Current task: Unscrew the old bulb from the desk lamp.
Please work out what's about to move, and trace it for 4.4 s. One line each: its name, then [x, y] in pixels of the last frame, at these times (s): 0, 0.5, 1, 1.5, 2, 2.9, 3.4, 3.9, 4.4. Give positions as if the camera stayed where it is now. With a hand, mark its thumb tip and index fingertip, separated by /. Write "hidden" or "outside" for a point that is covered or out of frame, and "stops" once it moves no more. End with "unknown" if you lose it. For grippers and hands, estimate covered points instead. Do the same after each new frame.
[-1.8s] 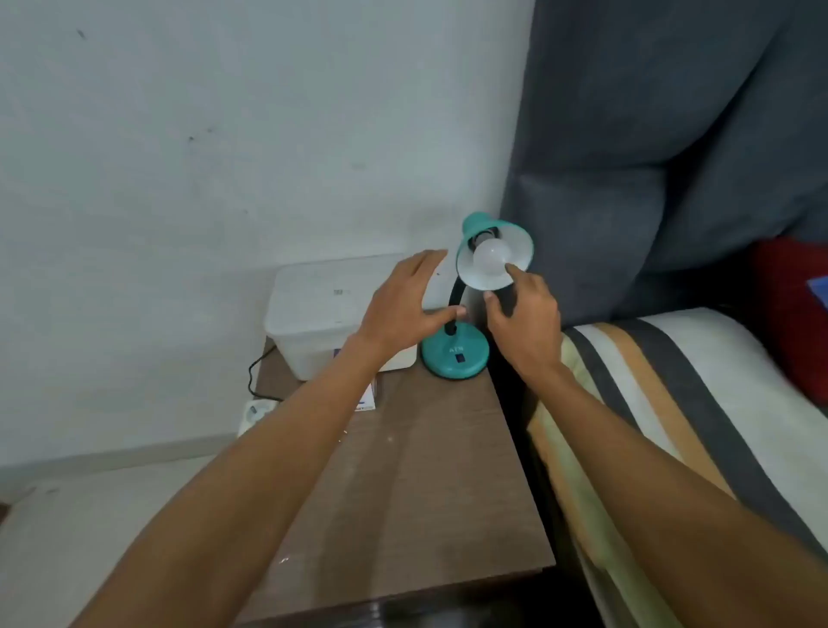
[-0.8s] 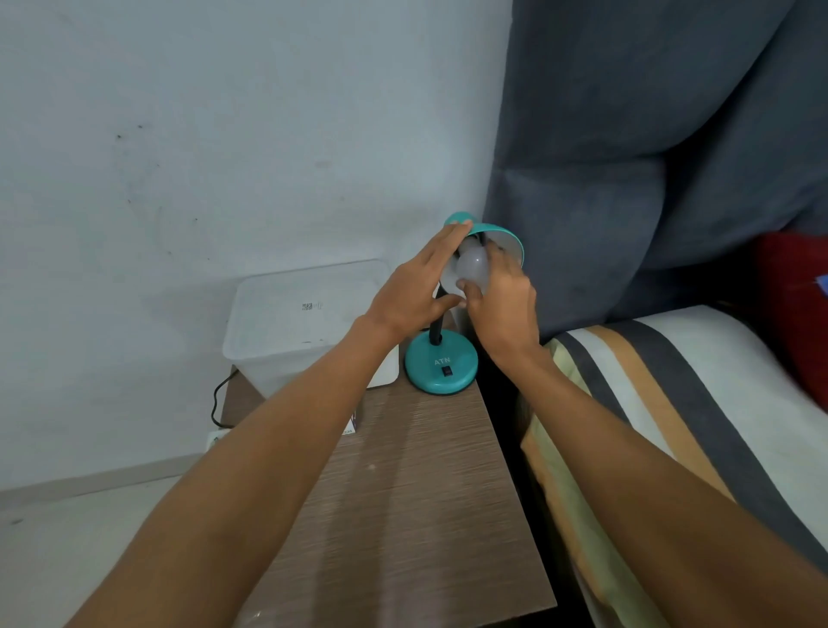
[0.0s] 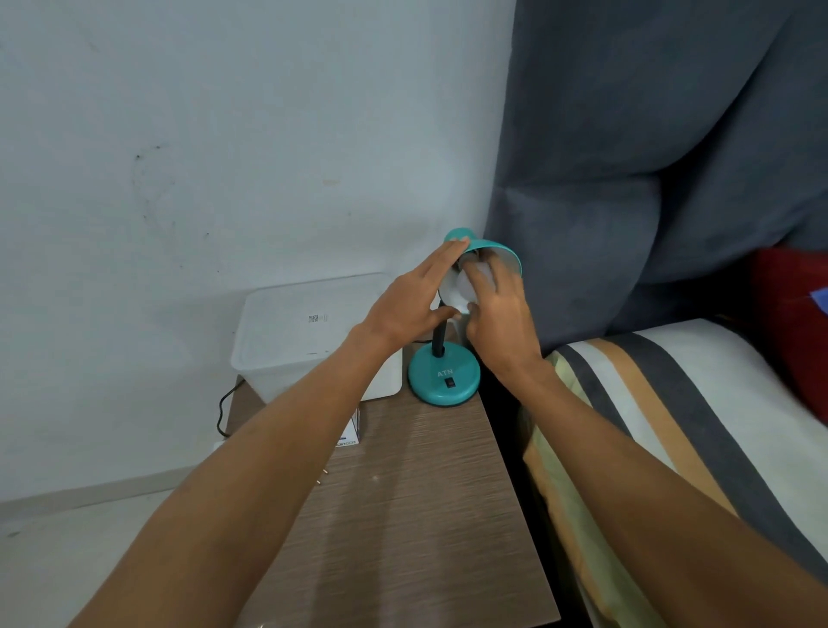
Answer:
white light bulb: [471, 280] [474, 280] [471, 281] [475, 277] [471, 281] [476, 280] [473, 283] [485, 283] [482, 324]
left hand: [461, 313]/[462, 243] [463, 314]/[463, 244] [462, 313]/[461, 244] [461, 317]/[464, 245] [461, 313]/[460, 244] [462, 313]/[463, 245] [459, 313]/[464, 245] [455, 313]/[464, 241] [398, 354]/[373, 294]
right hand: [470, 311]/[473, 256] [469, 303]/[487, 258] [468, 307]/[484, 255] [466, 295]/[492, 259] [467, 311]/[480, 259] [468, 302]/[491, 260] [468, 298]/[476, 260] [473, 307]/[497, 268] [472, 346]/[498, 302]

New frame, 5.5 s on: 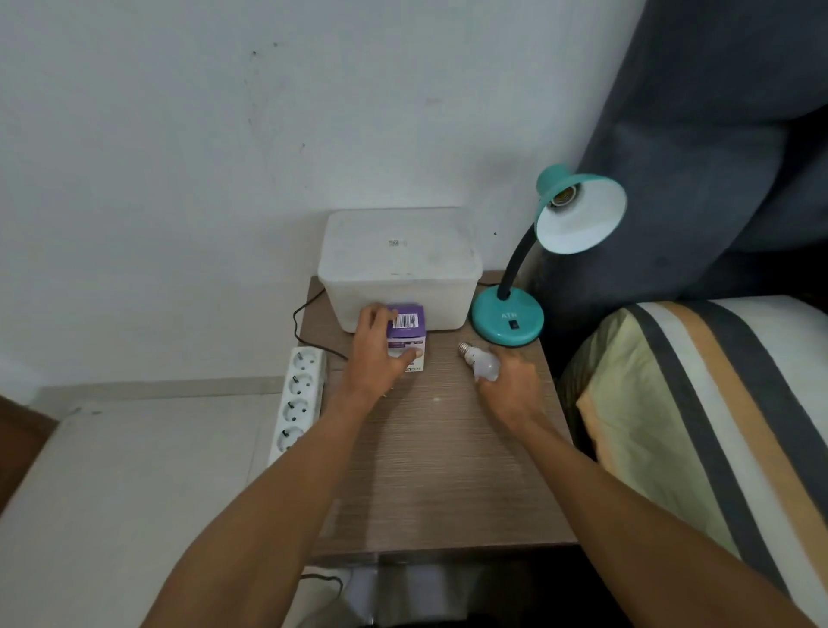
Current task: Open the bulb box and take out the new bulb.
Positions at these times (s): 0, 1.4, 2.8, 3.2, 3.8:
purple and white bulb box: [408, 337] [405, 362] stops
left hand: [419, 356]/[396, 322] [421, 380]/[392, 325] [421, 384]/[388, 319] stops
right hand: [479, 372]/[488, 347] [408, 347]/[402, 339] [403, 362]/[397, 339] [391, 359]/[387, 347] [399, 360]/[395, 354]

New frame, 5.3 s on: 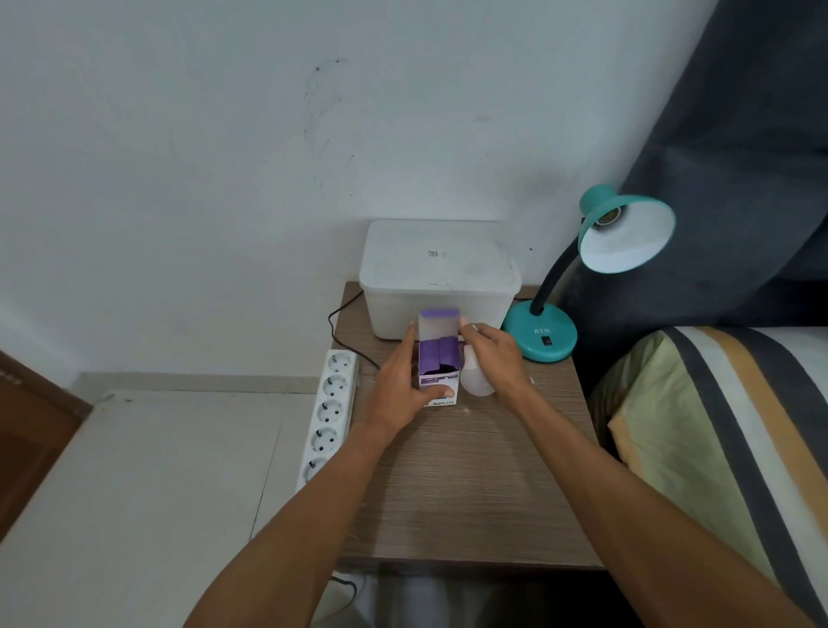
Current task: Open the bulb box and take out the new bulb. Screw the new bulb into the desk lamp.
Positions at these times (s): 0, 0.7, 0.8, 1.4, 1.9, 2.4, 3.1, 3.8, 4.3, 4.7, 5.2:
white light bulb: [475, 372] [475, 374] [476, 374] [495, 354] [511, 351] [641, 280] [628, 237] [627, 231] [619, 232] [628, 234] [620, 234]
purple and white bulb box: [439, 369] [441, 374] [442, 374] [446, 341] [451, 343] [504, 350] stops
left hand: [454, 394]/[417, 322] [455, 388]/[417, 332] [451, 389]/[423, 332] [449, 361]/[432, 315] [455, 361]/[429, 310] [551, 327]/[539, 251] [580, 268]/[613, 194] [580, 267]/[613, 196] stops
right hand: [462, 318]/[452, 338] [441, 361]/[454, 339] [440, 364]/[454, 338] [486, 327]/[495, 326] [507, 325]/[521, 318] [613, 290]/[654, 261] [610, 249]/[639, 219] [608, 246]/[648, 210] [607, 248]/[637, 213] [617, 234]/[646, 212] [603, 247]/[638, 213]

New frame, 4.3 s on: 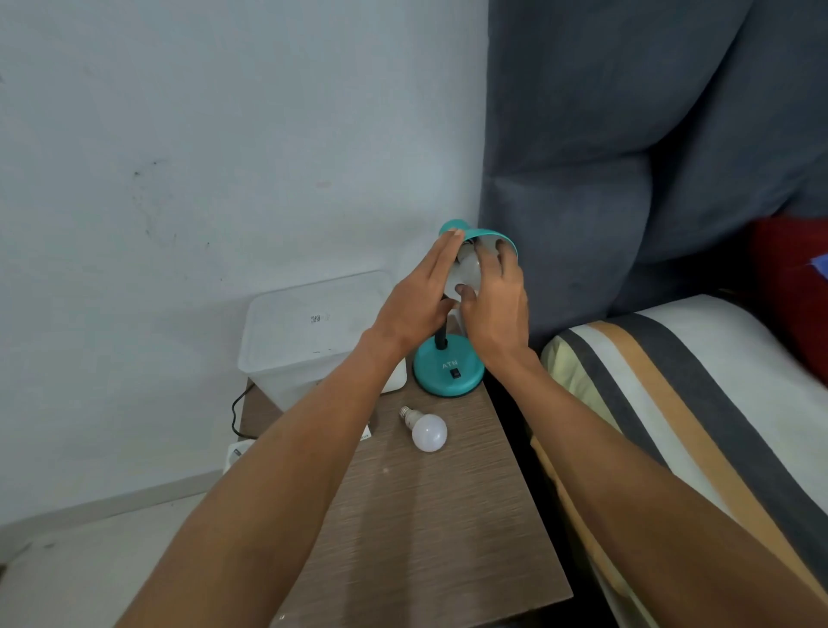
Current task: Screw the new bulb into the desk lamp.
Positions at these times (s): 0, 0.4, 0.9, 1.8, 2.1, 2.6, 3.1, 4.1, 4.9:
right hand: [463, 282]/[479, 244] [464, 269]/[485, 242] [458, 282]/[480, 245] [462, 291]/[476, 246] [469, 264]/[491, 247] [470, 262]/[496, 244] [457, 281]/[487, 243] [459, 279]/[482, 252] [458, 280]/[482, 245]

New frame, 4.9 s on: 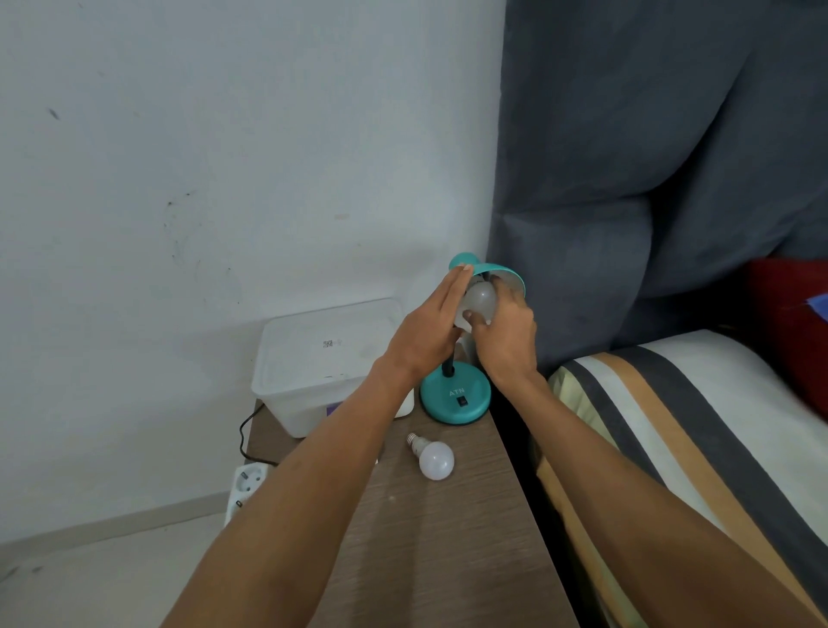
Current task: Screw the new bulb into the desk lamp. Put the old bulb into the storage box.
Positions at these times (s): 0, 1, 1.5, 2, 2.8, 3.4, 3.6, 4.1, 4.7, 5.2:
white storage box lid: [329, 344] [329, 344] [328, 344] [328, 343] [319, 342] [362, 531] [379, 579] [378, 600] stops
left hand: [454, 336]/[466, 273] [337, 344]/[314, 318] [304, 364]/[273, 346] [305, 360]/[266, 338] [291, 365]/[246, 334] [335, 571]/[270, 517] [352, 617]/[285, 558] outside/[286, 579] [309, 437]/[260, 408] [318, 377]/[271, 340]
right hand: [468, 310]/[492, 278] [378, 319]/[381, 296] [369, 350]/[395, 319] [367, 347]/[392, 316] [360, 348]/[391, 310] [416, 542]/[445, 477] [424, 593]/[458, 529] [416, 606]/[453, 540] [410, 459]/[424, 421] [414, 455]/[409, 431]

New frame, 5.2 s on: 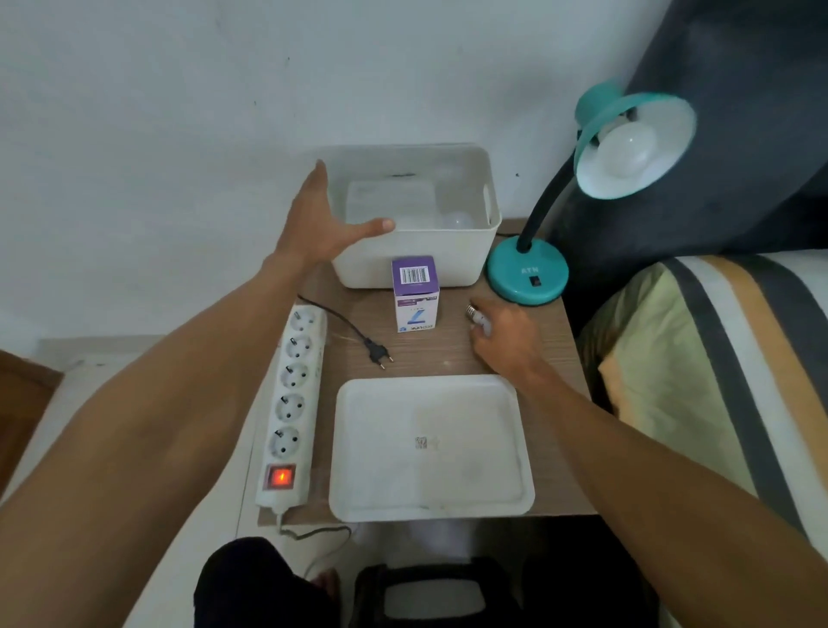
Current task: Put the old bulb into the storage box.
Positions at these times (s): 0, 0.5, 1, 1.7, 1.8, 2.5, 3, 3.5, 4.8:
white light bulb: [483, 321] [469, 233] [418, 198] [415, 205] [421, 211] [421, 211] [421, 211] [421, 211] hidden
white storage box lid: [430, 445] [430, 445] [430, 445] [430, 445] [430, 445] [430, 445] [430, 444] [431, 439] [407, 181]
left hand: [392, 220]/[334, 169] [394, 224]/[348, 168] [395, 221]/[347, 166] [395, 220]/[333, 164] [394, 219]/[332, 160] [410, 434]/[339, 374] [414, 457]/[351, 405] [415, 456]/[350, 410] [389, 190]/[352, 182]
right hand: [479, 326]/[475, 302] [452, 229]/[459, 201] [409, 198]/[411, 179] [398, 207]/[416, 203] [402, 197]/[424, 179] [476, 398]/[493, 368] [470, 450]/[501, 405] [470, 447]/[502, 408] [448, 179]/[477, 157]

